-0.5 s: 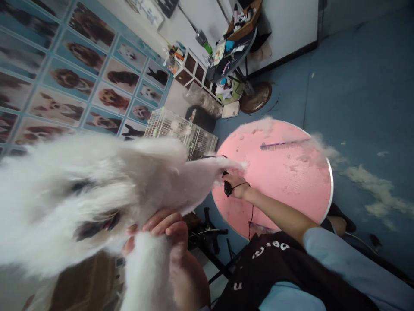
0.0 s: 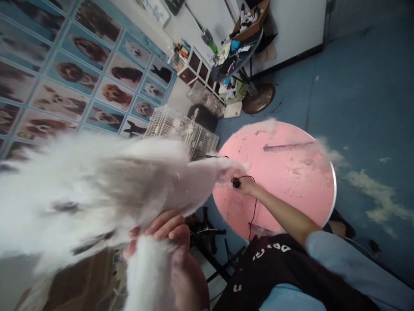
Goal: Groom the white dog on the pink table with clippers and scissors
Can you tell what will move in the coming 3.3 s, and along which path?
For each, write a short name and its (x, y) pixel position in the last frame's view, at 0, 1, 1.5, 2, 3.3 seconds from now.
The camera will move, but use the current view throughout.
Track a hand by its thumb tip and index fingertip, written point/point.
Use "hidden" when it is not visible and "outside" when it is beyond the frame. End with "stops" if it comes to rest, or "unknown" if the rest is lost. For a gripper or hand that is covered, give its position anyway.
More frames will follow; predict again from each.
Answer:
white dog: (133, 186) (133, 189) (136, 180) (137, 178) (114, 212)
corded electric clippers: (235, 182) (233, 190) (228, 191) (225, 184) (225, 184)
left hand: (125, 246)/(140, 236) (114, 272)/(124, 250) (130, 250)/(136, 241) (144, 240)/(158, 239) (127, 261)/(147, 254)
right hand: (233, 186)/(230, 183) (232, 196)/(229, 188) (227, 198)/(221, 191) (225, 190)/(219, 185) (218, 191)/(219, 183)

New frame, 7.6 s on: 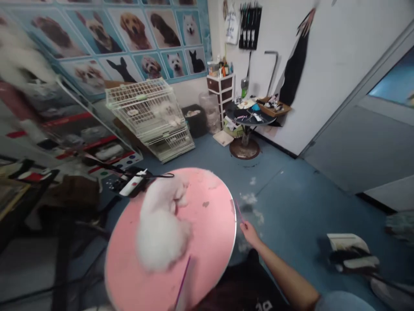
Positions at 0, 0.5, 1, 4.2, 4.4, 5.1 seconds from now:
purple grooming comb: (238, 211) (273, 182) (261, 130) (245, 108) stops
purple grooming comb: hidden (268, 212) (262, 149) (238, 113) (240, 113) (246, 118)
silver grooming scissors: hidden hidden hidden (248, 111) (248, 111) (257, 106)
right hand: (240, 219)/(240, 224) (268, 192)/(267, 195) (263, 156)/(267, 157) (248, 115)/(247, 118) (249, 117)/(246, 119) (257, 100)/(252, 105)

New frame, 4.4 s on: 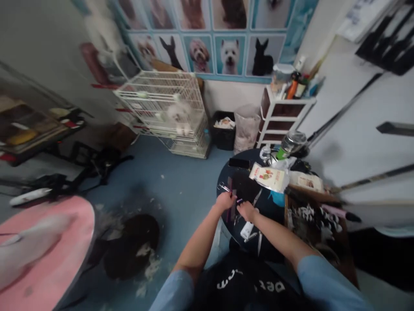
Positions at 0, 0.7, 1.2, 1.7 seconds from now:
purple grooming comb: (230, 197) (227, 216) outside outside
silver grooming scissors: (256, 200) (255, 225) (170, 294) outside
left hand: (234, 195)/(230, 198) (226, 207)/(228, 214) outside outside
right hand: (244, 212)/(240, 210) (252, 227)/(245, 216) outside outside

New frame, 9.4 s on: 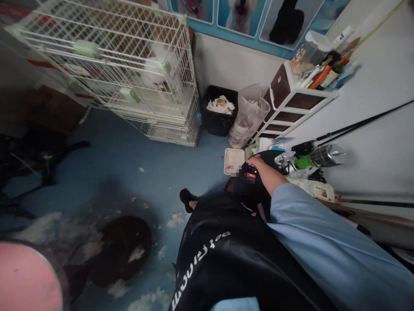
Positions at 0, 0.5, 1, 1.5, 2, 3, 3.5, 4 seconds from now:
purple grooming comb: hidden (160, 260) (97, 300) outside hidden hidden hidden hidden
silver grooming scissors: hidden (170, 283) (130, 283) outside outside hidden hidden hidden
right hand: (247, 162)/(260, 158) (245, 164)/(253, 159) (147, 289)/(152, 279) outside outside unknown

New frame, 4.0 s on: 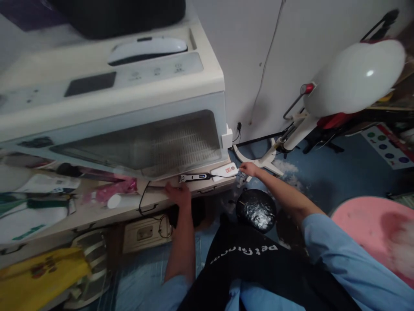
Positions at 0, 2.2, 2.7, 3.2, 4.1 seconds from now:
white power bank: (224, 172) hidden hidden (211, 228) (174, 226)
white charging cable: (238, 171) (164, 189) (150, 245) (211, 209) (191, 236)
right hand: (240, 169)/(238, 168) (265, 162)/(261, 164) (280, 173)/(278, 179) (220, 243)/(213, 237) (203, 226)/(197, 218)

